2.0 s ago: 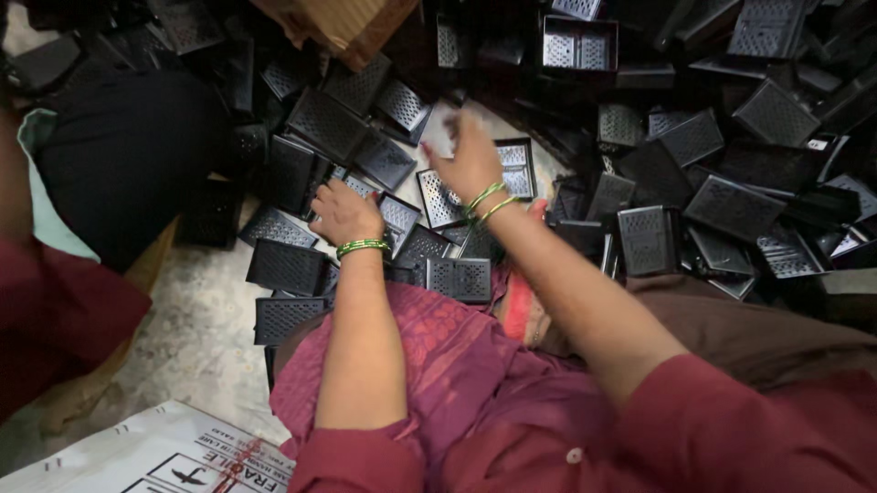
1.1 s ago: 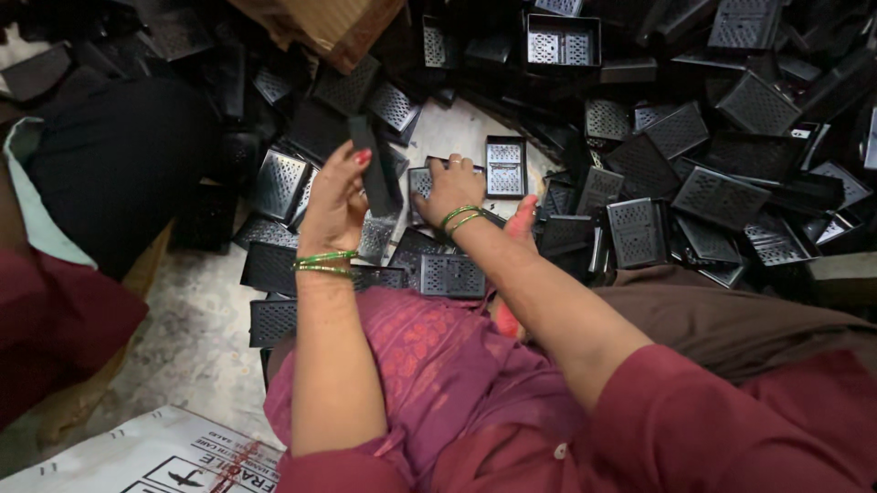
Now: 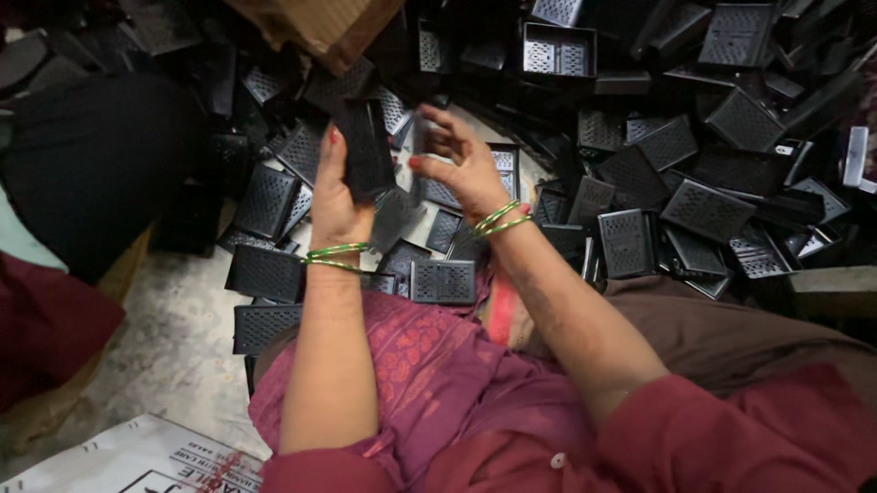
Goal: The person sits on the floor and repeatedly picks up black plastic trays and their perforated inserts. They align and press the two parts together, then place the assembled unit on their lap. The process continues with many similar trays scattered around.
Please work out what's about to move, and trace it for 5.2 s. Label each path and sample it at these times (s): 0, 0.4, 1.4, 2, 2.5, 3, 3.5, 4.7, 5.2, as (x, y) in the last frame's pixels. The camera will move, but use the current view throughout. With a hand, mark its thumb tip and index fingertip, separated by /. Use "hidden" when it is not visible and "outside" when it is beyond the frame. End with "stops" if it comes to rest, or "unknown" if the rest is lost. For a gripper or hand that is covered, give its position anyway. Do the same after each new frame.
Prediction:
black perforated insert: (364, 148) (380, 156) (406, 141) (366, 161) (376, 168) (371, 166) (385, 168) (421, 178) hidden
black plastic tray: (418, 157) (403, 156) (417, 141) (386, 167) (394, 172) (395, 170) (403, 171) (425, 179) hidden
left hand: (334, 133)/(352, 107) (375, 149)/(381, 113) (406, 159)/(392, 113) (323, 156)/(363, 142) (335, 170)/(378, 132) (314, 170)/(366, 146) (336, 173)/(381, 144) (403, 157)/(403, 176) (393, 189)/(362, 175)
right hand: (414, 171)/(426, 111) (396, 173)/(412, 104) (423, 179)/(426, 101) (385, 213)/(385, 127) (376, 202)/(385, 145) (359, 205)/(396, 136) (382, 205)/(402, 136) (443, 140)/(448, 142) unknown

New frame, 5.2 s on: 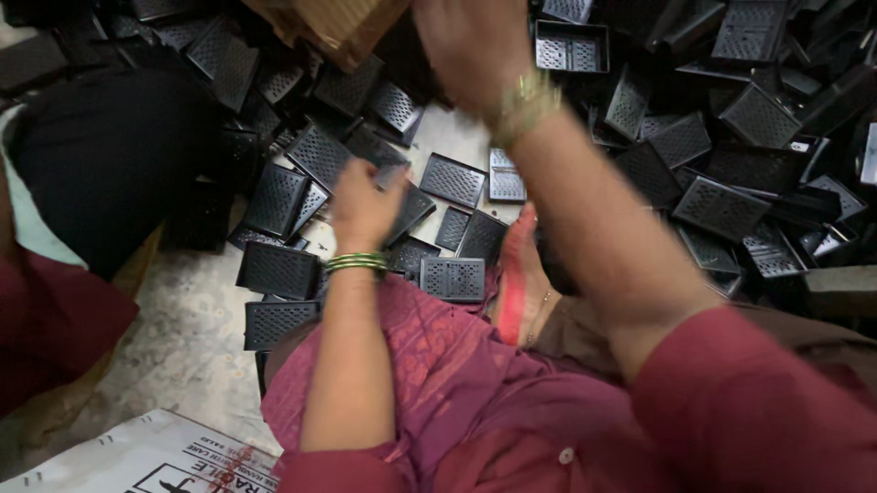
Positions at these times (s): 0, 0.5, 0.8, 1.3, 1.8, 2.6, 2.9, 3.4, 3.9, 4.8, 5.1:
black perforated insert: (407, 212) (411, 188) (405, 178) (430, 161) (430, 168) (441, 186) (440, 190) hidden hidden hidden hidden
black plastic tray: (452, 181) (452, 181) (442, 198) (449, 172) (445, 173) (446, 188) (445, 191) hidden hidden hidden hidden
black plastic tray: (507, 175) (507, 175) (507, 175) (507, 175) (507, 175) (507, 175) (507, 175) (507, 175) (507, 175) (462, 154) (438, 146)
black perforated insert: (322, 157) (322, 157) (322, 157) (322, 157) (322, 157) (322, 157) (322, 157) (327, 147) (334, 152) (422, 199) (421, 181)
left hand: (402, 186)/(371, 172) (429, 207)/(393, 192) (412, 170)/(392, 172) (434, 179)/(434, 161) (426, 184)/(423, 147) (430, 175)/(438, 155) (421, 157)/(428, 167) (339, 131)/(316, 133) (361, 168)/(300, 147) (425, 195)/(416, 179) (429, 185)/(412, 164)

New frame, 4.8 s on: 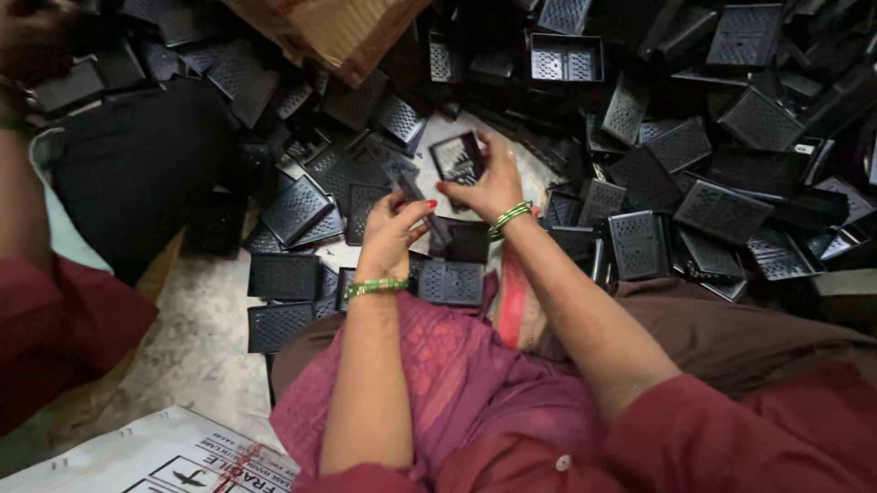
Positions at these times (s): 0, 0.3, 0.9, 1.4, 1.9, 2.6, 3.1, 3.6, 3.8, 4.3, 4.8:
black plastic tray: (458, 162) (429, 153) (436, 163) (432, 160) (412, 160) (414, 213) hidden hidden hidden hidden hidden
black perforated insert: (422, 205) (421, 189) (424, 176) (422, 175) (407, 170) (414, 221) hidden hidden hidden hidden hidden
black perforated insert: (295, 211) (295, 211) (295, 211) (295, 211) (295, 211) (295, 211) (308, 197) (330, 206) (317, 178) (366, 164) (407, 171)
black plastic tray: hidden hidden hidden hidden hidden (387, 166) (387, 166) (387, 166) (386, 164) (432, 166) (418, 171)
left hand: (426, 202)/(418, 187) (429, 192)/(414, 172) (433, 196)/(419, 157) (430, 192)/(414, 154) (426, 189)/(415, 169) (337, 165)/(374, 191) (319, 200)/(277, 176) (326, 212)/(298, 192) (332, 176)/(292, 162) (358, 161)/(358, 148) (406, 182)/(400, 150)
right hand: (441, 190)/(478, 136) (441, 160)/(433, 145) (437, 180)/(427, 139) (441, 167)/(425, 132) (431, 185)/(418, 149) (437, 234)/(428, 200) unknown

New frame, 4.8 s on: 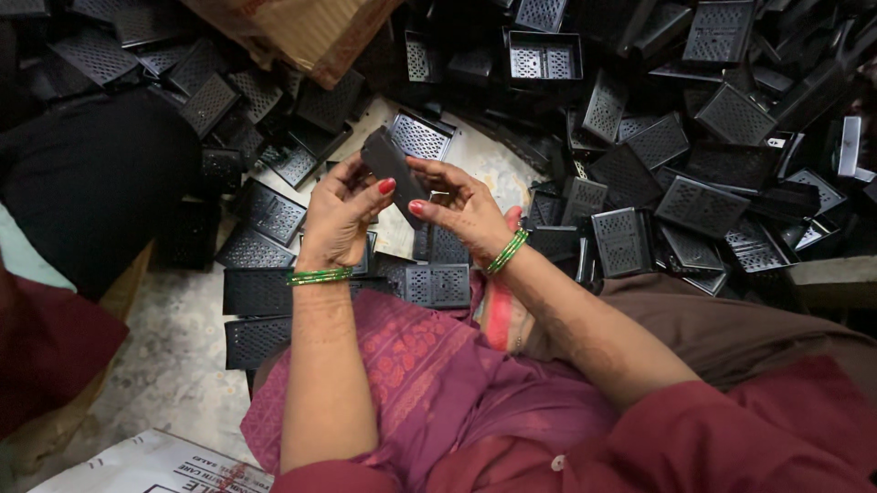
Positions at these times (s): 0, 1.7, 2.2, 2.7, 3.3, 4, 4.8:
black perforated insert: (388, 175) (404, 215) hidden hidden hidden hidden hidden
black plastic tray: (399, 175) (408, 212) hidden hidden hidden hidden hidden
black plastic tray: (437, 285) (437, 285) (437, 285) (437, 285) (437, 285) (430, 287) (438, 183)
black perforated insert: hidden hidden (347, 192) (345, 187) (366, 152) (365, 170) (404, 161)
black perforated insert: (449, 244) (449, 244) (449, 244) (449, 244) (468, 167) (507, 167) (507, 167)
left hand: (387, 186)/(379, 153) (359, 151)/(360, 182) (308, 159)/(305, 176) (384, 224)/(316, 197) (394, 207)/(338, 158) (384, 187)/(310, 141) (401, 172)/(383, 138)
right hand: (416, 209)/(410, 161) (428, 211)/(418, 204) unknown

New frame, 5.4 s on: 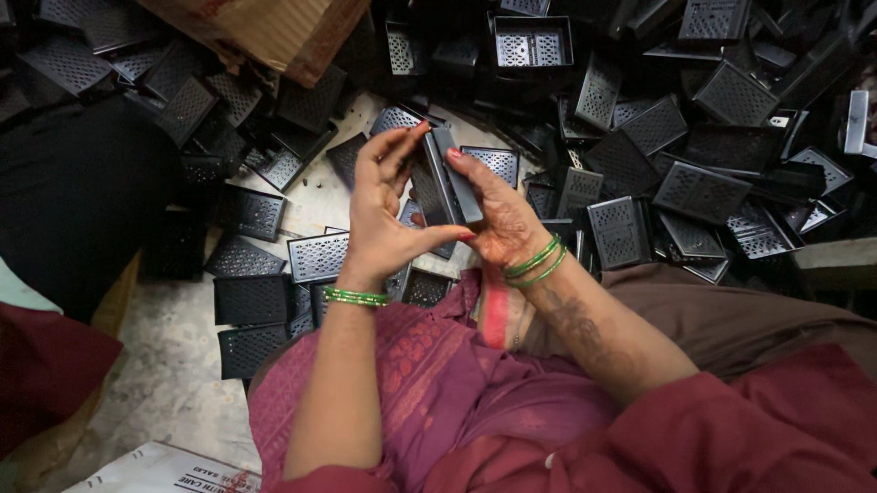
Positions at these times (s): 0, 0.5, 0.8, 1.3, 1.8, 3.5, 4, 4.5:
black perforated insert: (396, 125) (396, 125) (396, 125) (396, 125) (396, 125) (396, 125) (409, 191) (431, 217)
left hand: (465, 236)/(403, 130) (468, 238)/(399, 135) (474, 242)/(406, 140) (477, 239)/(408, 145) (430, 197)/(422, 144) (366, 245)/(339, 232) (330, 162)/(289, 137) (333, 131)/(256, 132)
right hand: (461, 155)/(436, 157) (457, 161)/(441, 160) (459, 162)/(455, 148) (450, 168)/(440, 154) (429, 217)/(447, 138) unknown

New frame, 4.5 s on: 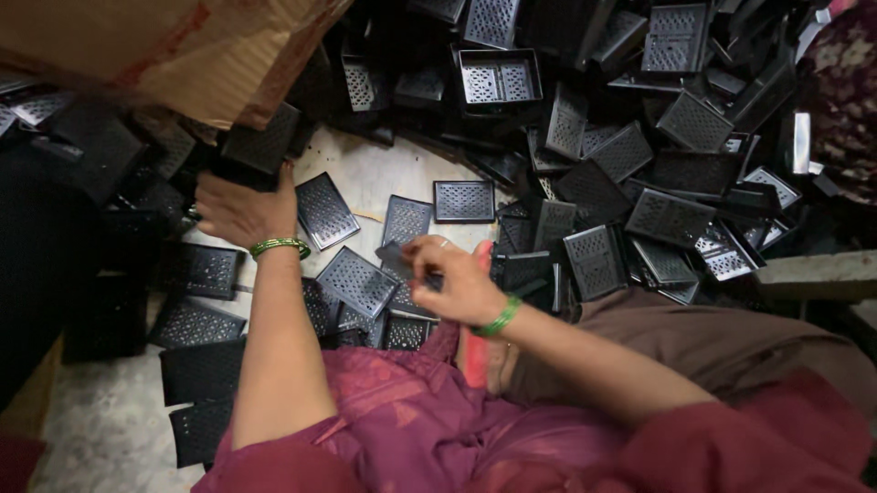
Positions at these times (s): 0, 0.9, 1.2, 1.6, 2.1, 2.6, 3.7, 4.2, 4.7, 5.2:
black perforated insert: (408, 264) (564, 345) (564, 375) hidden hidden hidden hidden hidden hidden hidden
black plastic tray: hidden hidden hidden hidden hidden hidden (566, 283) (492, 283) (554, 310) (586, 315)
black perforated insert: hidden hidden hidden hidden hidden (519, 157) (635, 237) (590, 323) (607, 300) (596, 313)
left hand: (290, 165)/(199, 173) (321, 253)/(319, 255) (468, 285)/(452, 259) (572, 296)/(595, 270) (551, 296)/(564, 258) (409, 231)/(393, 209) (540, 278)/(535, 272) (472, 244)/(480, 248) (524, 266)/(544, 253) (574, 295)/(541, 254)
right hand: (416, 290)/(423, 277) (550, 340)/(556, 305) (548, 382)/(544, 331) (739, 232)/(733, 241) (603, 210)/(609, 228) (514, 170)/(505, 147) (650, 242)/(621, 224) (612, 357)/(577, 295) (610, 312)/(582, 273) (594, 326)/(581, 267)

